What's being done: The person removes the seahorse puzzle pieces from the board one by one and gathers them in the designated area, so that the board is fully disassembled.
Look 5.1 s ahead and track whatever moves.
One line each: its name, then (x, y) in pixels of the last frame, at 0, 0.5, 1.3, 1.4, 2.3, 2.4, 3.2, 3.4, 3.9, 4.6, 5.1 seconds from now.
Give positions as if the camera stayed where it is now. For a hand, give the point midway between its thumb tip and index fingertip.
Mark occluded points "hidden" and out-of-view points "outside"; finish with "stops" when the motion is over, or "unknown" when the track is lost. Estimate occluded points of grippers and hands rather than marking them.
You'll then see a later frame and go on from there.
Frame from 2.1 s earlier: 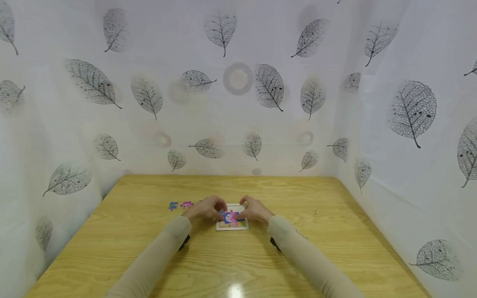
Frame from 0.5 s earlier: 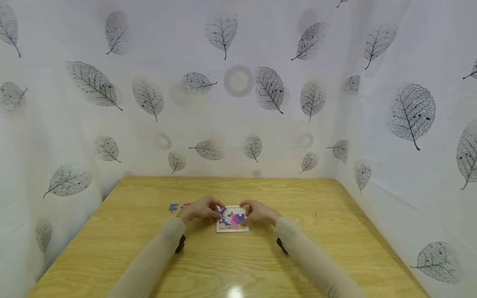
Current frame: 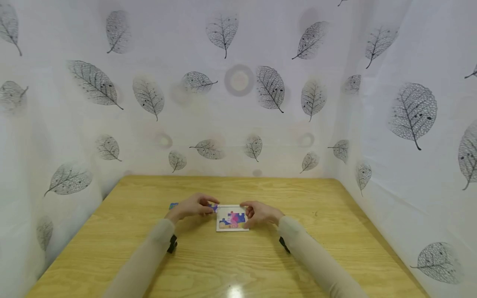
blue and white puzzle piece: (214, 209) (202, 208) (185, 209) (183, 209) (172, 215) stops
left hand: (215, 207) (203, 208) (185, 208) (182, 209) (170, 214) stops

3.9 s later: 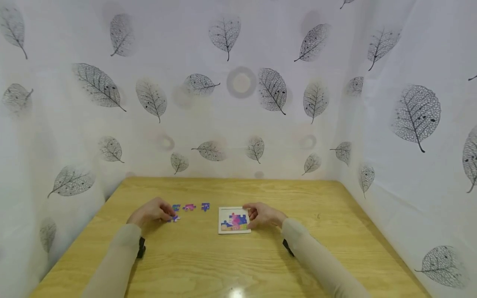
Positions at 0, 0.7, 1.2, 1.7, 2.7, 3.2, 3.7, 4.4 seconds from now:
left hand: (172, 218) (171, 218) (171, 217) (178, 208) (212, 213) (225, 216) (231, 219) (232, 220)

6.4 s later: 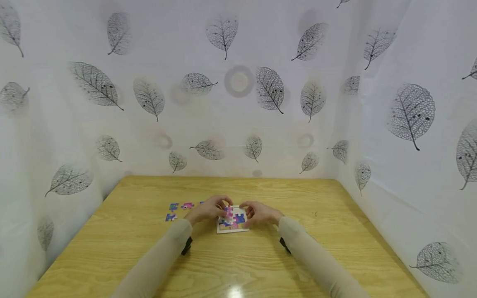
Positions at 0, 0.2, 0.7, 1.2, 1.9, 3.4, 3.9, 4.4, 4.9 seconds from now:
pink puzzle piece: (229, 211) (226, 209) (217, 204) (206, 202) (193, 205) (185, 216) stops
left hand: (229, 210) (225, 208) (216, 203) (206, 200) (192, 203) (186, 215) (186, 215) (189, 208) (205, 207)

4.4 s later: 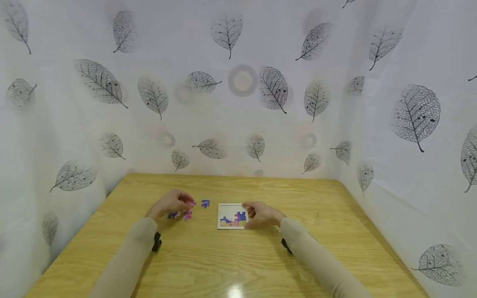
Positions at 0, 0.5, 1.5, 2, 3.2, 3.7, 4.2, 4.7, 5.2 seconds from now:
dark blue puzzle piece with pink tab: (241, 216) (241, 216) (241, 216) (241, 216) (242, 215) (241, 211) (234, 206) (223, 203) (214, 205)
left hand: (191, 206) (208, 205) (237, 215) (238, 217) (237, 216) (239, 213) (232, 206) (222, 202) (212, 204)

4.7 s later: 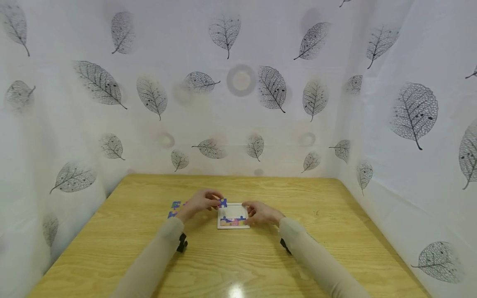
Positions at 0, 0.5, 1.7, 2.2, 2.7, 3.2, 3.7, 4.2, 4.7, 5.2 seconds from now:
dark blue puzzle piece with pink tab: (223, 203) (213, 205) (204, 213) stops
left hand: (221, 202) (212, 204) (201, 213) (202, 213) (202, 215) (206, 211) (216, 214) (224, 220) stops

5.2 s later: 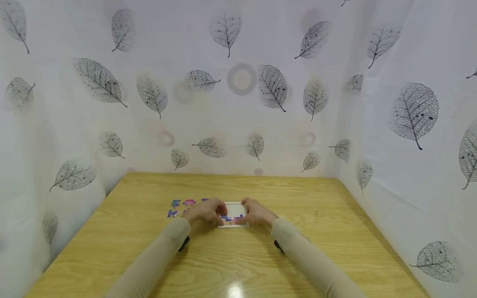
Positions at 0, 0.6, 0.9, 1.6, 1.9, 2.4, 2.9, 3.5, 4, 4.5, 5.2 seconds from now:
orange and blue puzzle piece: (226, 220) (224, 217) (223, 215) (216, 213) (208, 211) (200, 208) (186, 213) (174, 218) (168, 223) stops
left hand: (224, 221) (226, 219) (226, 216) (218, 211) (210, 210) (199, 207) (186, 212) (174, 216) (169, 222) (168, 224) (168, 225)

